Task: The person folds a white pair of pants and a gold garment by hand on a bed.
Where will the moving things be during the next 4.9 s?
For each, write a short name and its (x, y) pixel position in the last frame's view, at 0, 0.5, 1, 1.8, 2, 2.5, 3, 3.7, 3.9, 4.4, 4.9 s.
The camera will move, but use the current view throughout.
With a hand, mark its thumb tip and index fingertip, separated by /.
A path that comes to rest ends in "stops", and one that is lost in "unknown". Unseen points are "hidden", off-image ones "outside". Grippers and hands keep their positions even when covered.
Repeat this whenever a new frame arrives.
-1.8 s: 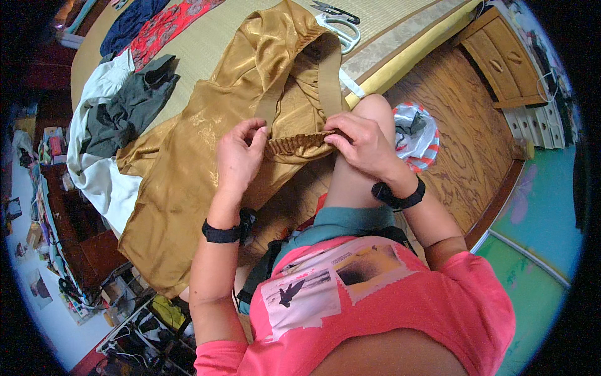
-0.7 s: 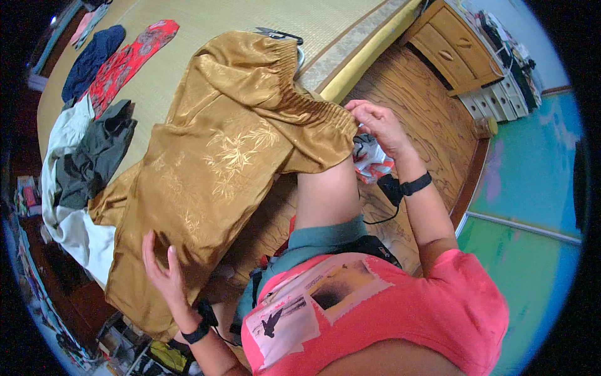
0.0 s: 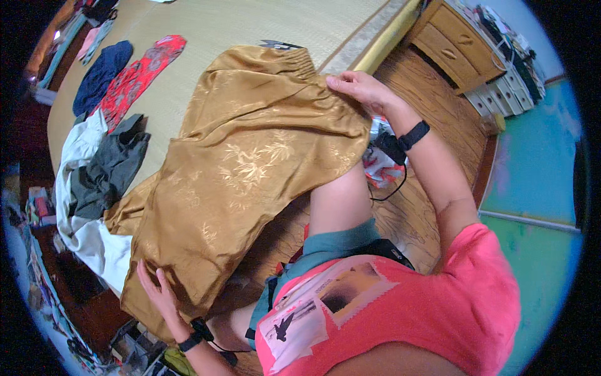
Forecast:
gold satin pants: (235, 171) (217, 164) (218, 167) (219, 163) (219, 162) (221, 164) (210, 175) (205, 209) (201, 218) (199, 223) (202, 212)
left hand: (160, 271)/(142, 261) (142, 244)/(126, 236) (166, 294)/(144, 283) (191, 302)/(185, 292) (184, 302)/(183, 293) (183, 301)/(181, 292) (192, 309)/(187, 299) (200, 314)/(196, 311) (193, 323)/(187, 321) (187, 323)/(186, 329) (180, 344)/(181, 341)
right hand: (322, 84)/(326, 92) (292, 22)/(296, 28) (327, 56)/(331, 51) (341, 68)/(329, 65) (343, 71)/(327, 63) (341, 80)/(333, 70) (348, 79)/(346, 73) (377, 22)/(380, 21) (352, 31)/(352, 24) (330, 58)/(336, 41) (345, 55)/(371, 43)

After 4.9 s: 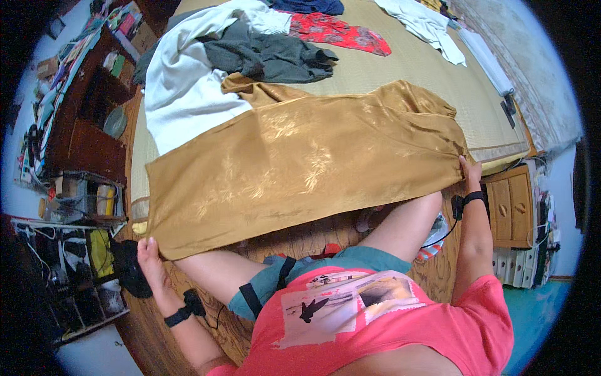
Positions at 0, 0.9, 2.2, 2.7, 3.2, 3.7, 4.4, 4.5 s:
gold satin pants: (315, 158) (360, 177) (364, 162) (371, 153) (371, 155) (395, 152) (390, 167) (390, 167)
white pants: (183, 85) (183, 85) (274, 78) (227, 75) (236, 60) (268, 111) (254, 132) (253, 130)
left hand: (152, 238)/(155, 236) (164, 236)/(156, 231) (298, 237)/(293, 232) (159, 105)/(152, 108) (231, 48)/(229, 56) (236, 172)/(229, 184) (234, 203)/(226, 210) (230, 198)/(225, 203)
right hand: (457, 156)/(473, 163) (430, 149)/(424, 139) (379, 174)/(378, 168) (374, 173)/(374, 168) (371, 172)/(371, 167) (376, 172)/(375, 166) (380, 147)/(378, 141) (371, 128)/(369, 124)

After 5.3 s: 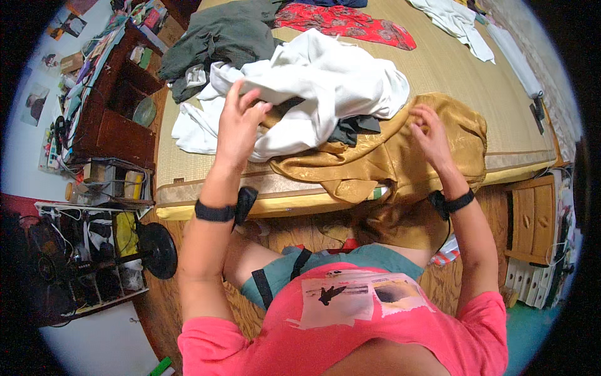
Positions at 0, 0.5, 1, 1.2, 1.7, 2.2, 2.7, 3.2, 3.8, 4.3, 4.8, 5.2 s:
gold satin pants: (404, 164) (404, 164) (404, 164) (404, 164) (404, 164) (413, 169) (419, 165) (411, 172) (326, 178) (331, 176) (342, 178) (340, 184)
white pants: (305, 94) (317, 93) (298, 92) (302, 94) (305, 87) (305, 87) (305, 87) (305, 87) (305, 87) (299, 87) (288, 131) (273, 142)
left hand: (267, 103)/(250, 79) outside outside (319, 339)/(330, 325) (296, 205)/(296, 203) (342, 231)/(345, 215) (368, 213)/(365, 216) (325, 244)/(325, 239) (174, 196)/(169, 185) (196, 144)/(196, 149) (170, 222)/(158, 208) (194, 234)/(175, 213)
right hand: (411, 125)/(410, 112) (387, 139)/(385, 131) (321, 105)/(327, 101) (328, 93)/(334, 91) (417, 129)/(417, 128) (412, 211)/(416, 210) (402, 205)/(391, 196) (467, 134)/(462, 128) (445, 129)/(442, 126) (424, 139)/(423, 138) stops

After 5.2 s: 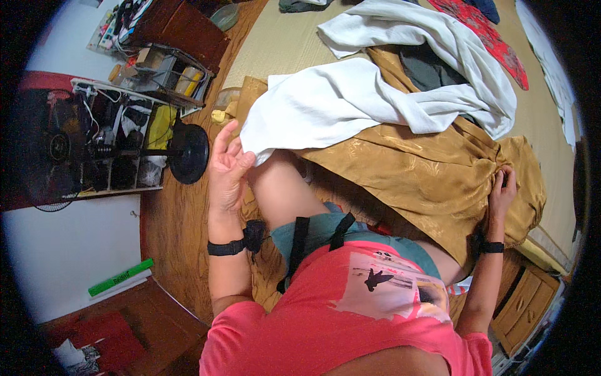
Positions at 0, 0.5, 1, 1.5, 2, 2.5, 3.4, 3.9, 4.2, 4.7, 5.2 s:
gold satin pants: (418, 169) (419, 171) (440, 166) (506, 185) (517, 194) (554, 232) (542, 223) (534, 220) (525, 220) (530, 218) (531, 218)
white pants: (385, 94) (393, 96) (397, 98) (437, 80) (435, 68) (469, 93) (470, 109) stops
left hand: (256, 153)/(239, 122) (308, 142)/(297, 100) (274, 141)/(268, 108) (302, 55)/(302, 49) (441, 58)/(432, 64) (480, 147)/(483, 118) (474, 169)/(484, 157) (464, 199)/(466, 196) (460, 207)/(461, 206) (463, 211)/(464, 199) (467, 211)/(461, 208)
right hand: (501, 171)/(502, 168) (502, 170)/(503, 166) (498, 172)/(500, 169) (494, 172)/(497, 169) (492, 173)/(496, 166) (495, 200)/(502, 185) (492, 176)/(492, 167) (486, 196)/(492, 184) (476, 192)/(479, 188) (487, 191)/(487, 189) (489, 193)/(488, 189)

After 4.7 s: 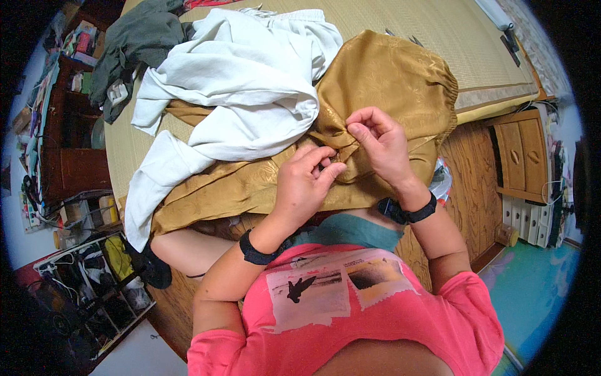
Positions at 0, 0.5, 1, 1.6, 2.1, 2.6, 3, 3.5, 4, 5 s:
left hand: (340, 165)/(331, 154) (344, 161)/(338, 163) (337, 153)/(328, 154) (326, 155)/(321, 153) (304, 115)/(297, 115) (303, 118)/(300, 118) (295, 122)/(297, 124) (300, 123)/(297, 128) (301, 119)/(302, 124) (293, 122)/(298, 127)
right hand: (348, 126)/(347, 124) (351, 126)/(348, 123) (361, 118)/(356, 114) (337, 154)/(337, 142) (337, 133)/(341, 129) (339, 137)/(337, 131) (322, 123)/(324, 114) (326, 127)/(319, 121) (314, 133)/(311, 123) (312, 128)/(312, 120)

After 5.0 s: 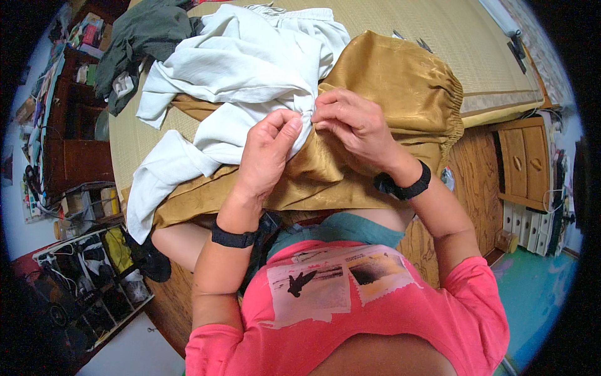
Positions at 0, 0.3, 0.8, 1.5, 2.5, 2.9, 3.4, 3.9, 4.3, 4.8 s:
gold satin pants: (345, 155) (342, 153) (340, 147) (330, 151) (332, 148) (330, 152) (331, 157) stops
white pants: (246, 83) (243, 82) (236, 84) (238, 103) (242, 101) (243, 100) (244, 107) stops
left hand: (300, 119)/(305, 125) (303, 124)/(305, 134) (282, 117)/(281, 120) (285, 134)/(283, 123) (279, 138)/(270, 139) (269, 148)/(260, 149) (264, 172)/(261, 167) (256, 144)/(251, 142) (265, 140)/(260, 133) (255, 158)/(260, 150)
right hand: (318, 126)/(318, 118) (314, 122)/(312, 114) (337, 94)/(334, 85) (364, 84)/(366, 75) (367, 75)/(370, 69) (369, 73)/(372, 68) (373, 80)/(373, 74) stops

